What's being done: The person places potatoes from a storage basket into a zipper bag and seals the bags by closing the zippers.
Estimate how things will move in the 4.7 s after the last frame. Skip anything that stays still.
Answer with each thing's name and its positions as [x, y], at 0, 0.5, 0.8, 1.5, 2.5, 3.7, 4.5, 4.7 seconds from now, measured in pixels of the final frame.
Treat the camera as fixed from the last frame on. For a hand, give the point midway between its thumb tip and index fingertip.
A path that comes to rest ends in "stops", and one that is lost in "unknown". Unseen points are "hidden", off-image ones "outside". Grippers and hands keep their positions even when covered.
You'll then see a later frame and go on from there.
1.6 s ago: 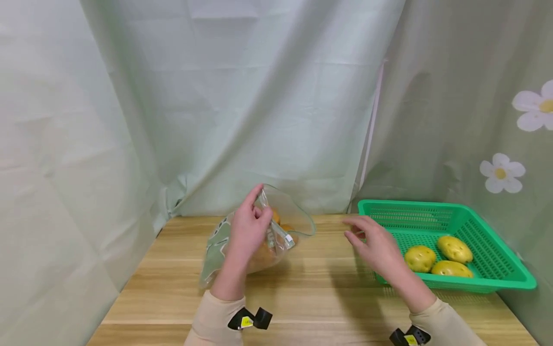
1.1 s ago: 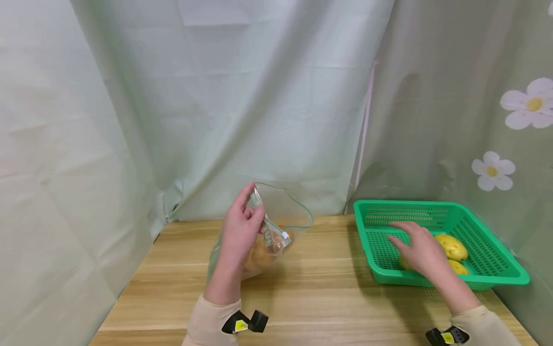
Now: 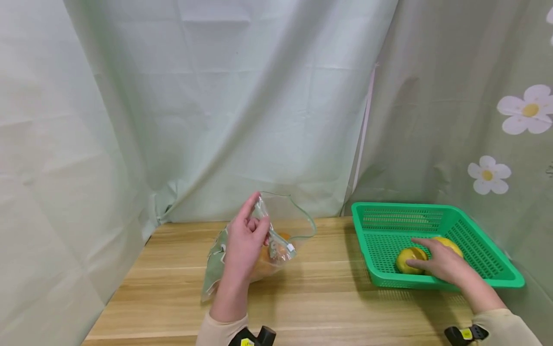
yellow potato: [412, 261] [412, 261] [412, 261] [411, 261] [407, 249] [360, 218] [324, 210] [313, 211]
right hand: [401, 250] [400, 253] [397, 253] [397, 258] [395, 246] [351, 217] [314, 211] [303, 211]

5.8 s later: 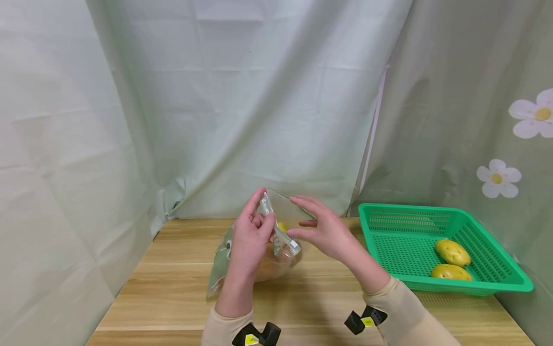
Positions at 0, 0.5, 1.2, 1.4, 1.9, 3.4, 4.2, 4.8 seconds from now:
right hand: [280, 216] [292, 215] [342, 221] [353, 222] [380, 225] [434, 233] [443, 245] [441, 252]

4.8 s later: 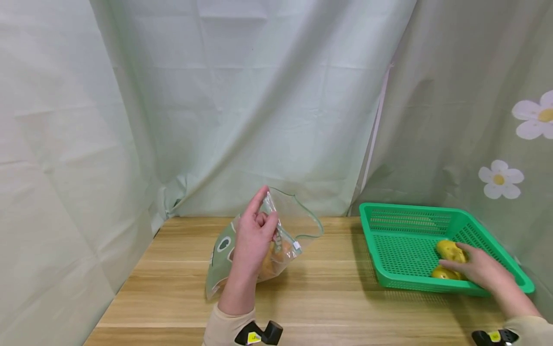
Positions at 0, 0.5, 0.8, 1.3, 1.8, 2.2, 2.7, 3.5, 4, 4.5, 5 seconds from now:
yellow potato: [449, 275] [449, 275] [449, 275] [449, 275] [448, 272] [448, 272] [447, 270] [436, 241] [412, 226] [373, 213] [343, 210]
right hand: [442, 252] [439, 256] [436, 260] [436, 262] [435, 266] [433, 266] [434, 263] [427, 234] [402, 220] [364, 209] [333, 205]

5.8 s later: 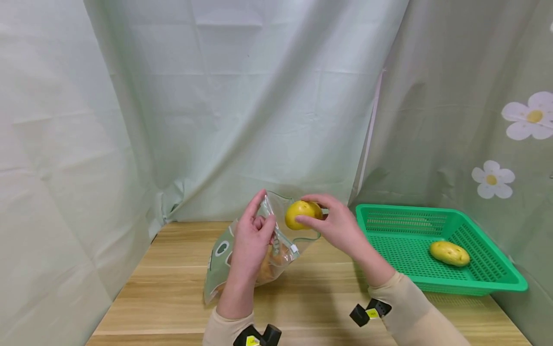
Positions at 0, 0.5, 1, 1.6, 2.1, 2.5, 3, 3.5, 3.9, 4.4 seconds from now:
right hand: [289, 210] [278, 211] [294, 210] [329, 206] [362, 211] [382, 213] [405, 218] [424, 223] [433, 227] [436, 232]

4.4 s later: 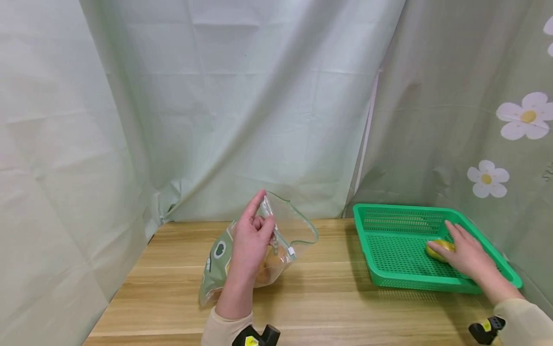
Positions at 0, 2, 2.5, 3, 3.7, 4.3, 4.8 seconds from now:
yellow potato: [444, 251] hidden hidden [440, 247] [428, 234] [409, 225] [384, 217]

